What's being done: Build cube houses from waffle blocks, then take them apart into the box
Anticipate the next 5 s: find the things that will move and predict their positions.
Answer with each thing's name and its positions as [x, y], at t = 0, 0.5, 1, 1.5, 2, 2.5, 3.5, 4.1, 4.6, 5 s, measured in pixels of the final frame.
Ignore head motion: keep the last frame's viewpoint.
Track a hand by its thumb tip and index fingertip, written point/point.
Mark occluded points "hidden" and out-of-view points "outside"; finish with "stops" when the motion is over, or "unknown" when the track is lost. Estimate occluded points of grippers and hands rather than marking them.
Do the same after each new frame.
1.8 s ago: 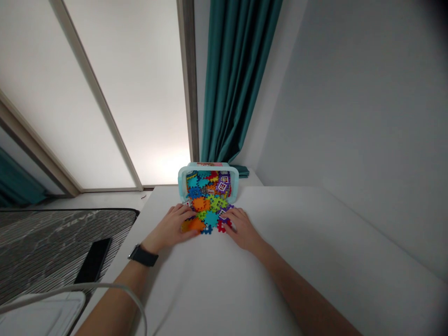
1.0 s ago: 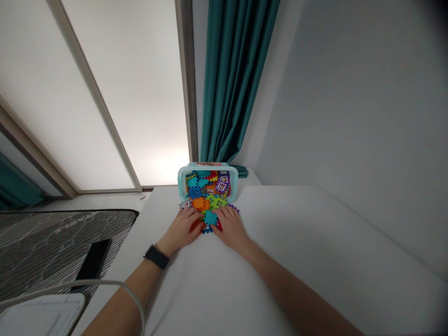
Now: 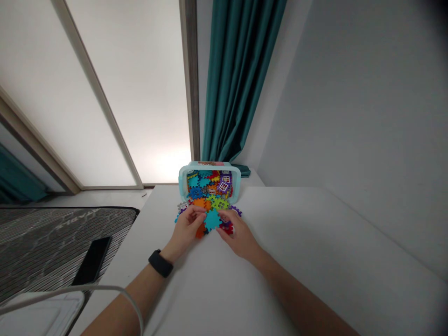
teal solid waffle block: [212, 220] [214, 221] [214, 220] [217, 224] [216, 222] [216, 222] [212, 226] [218, 227] [224, 228] [261, 219]
left hand: [207, 214]/[206, 213] [215, 230]/[212, 211] [211, 230]/[209, 214] [213, 233]/[211, 217] [213, 233]/[210, 217] [213, 234]/[210, 219] [213, 237]/[208, 221] [207, 227]/[209, 217] [201, 221]/[204, 221] [206, 225]/[209, 226]
right hand: [218, 228]/[218, 213] [220, 231]/[217, 221] [223, 230]/[219, 216] [225, 232]/[216, 216] [221, 232]/[218, 217] [223, 230]/[218, 219] [224, 236]/[215, 225] [226, 236]/[219, 224] [232, 239]/[225, 228] [270, 228]/[262, 218]

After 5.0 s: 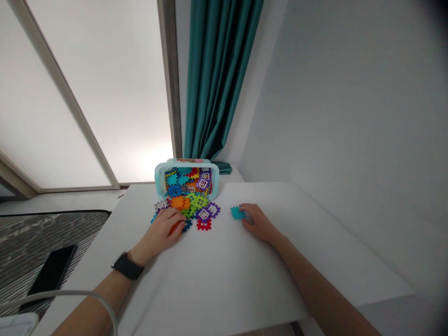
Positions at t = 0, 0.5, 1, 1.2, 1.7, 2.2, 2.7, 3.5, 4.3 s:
lime green window waffle block: [199, 201] [199, 201] [199, 201] [199, 201] [199, 201] [199, 201] [199, 199] [191, 213] [186, 216]
left hand: [183, 223]/[187, 224] [184, 224]/[188, 223] [184, 224]/[187, 224] [183, 223]/[187, 223] [175, 217]/[178, 218] [173, 215]/[174, 216] [174, 220]/[178, 217] [185, 222]/[184, 205] [184, 225]/[183, 209]
right hand: [245, 221]/[238, 213] [244, 218]/[238, 212] [243, 218]/[239, 213] [241, 216]/[238, 210] [200, 219]/[195, 215] [195, 221]/[190, 219] [190, 216]/[187, 218] [196, 211]/[194, 208] [194, 222]/[186, 208]

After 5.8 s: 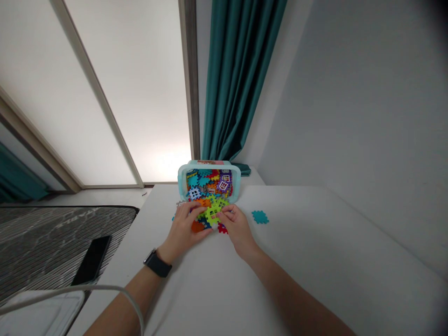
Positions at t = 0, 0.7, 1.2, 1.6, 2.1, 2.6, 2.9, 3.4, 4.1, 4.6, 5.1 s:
lime green window waffle block: [213, 216] [212, 213] [210, 215] [209, 214] [214, 215] [208, 215] [211, 217] [208, 216] [210, 218] [209, 218] [237, 219]
left hand: [210, 227]/[206, 210] [200, 218]/[204, 210] [206, 225]/[205, 208] [205, 224]/[203, 208] [203, 214]/[204, 224] [202, 214]/[200, 221] [202, 220]/[205, 219] [198, 218]/[201, 217] [206, 228]/[205, 214] [208, 229]/[204, 216] [230, 229]/[230, 216]
right hand: [217, 212]/[223, 212] [213, 218]/[215, 220] [210, 219]/[208, 216] [222, 219]/[215, 211] [218, 214]/[216, 205] [220, 211]/[214, 213] [220, 212]/[215, 217] [217, 214]/[217, 217] [218, 221]/[216, 215] [217, 226]/[213, 220] [240, 227]/[235, 220]

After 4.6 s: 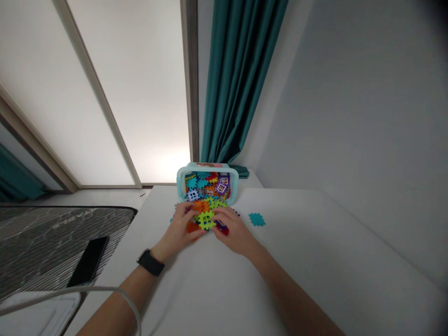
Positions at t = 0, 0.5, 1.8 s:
lime green window waffle block: [206, 220] [234, 221] [257, 193]
left hand: [205, 231]/[201, 218] [227, 231]/[227, 218] [266, 215]/[261, 203]
right hand: [214, 228]/[210, 222] [237, 229]/[232, 222] [264, 204]/[256, 197]

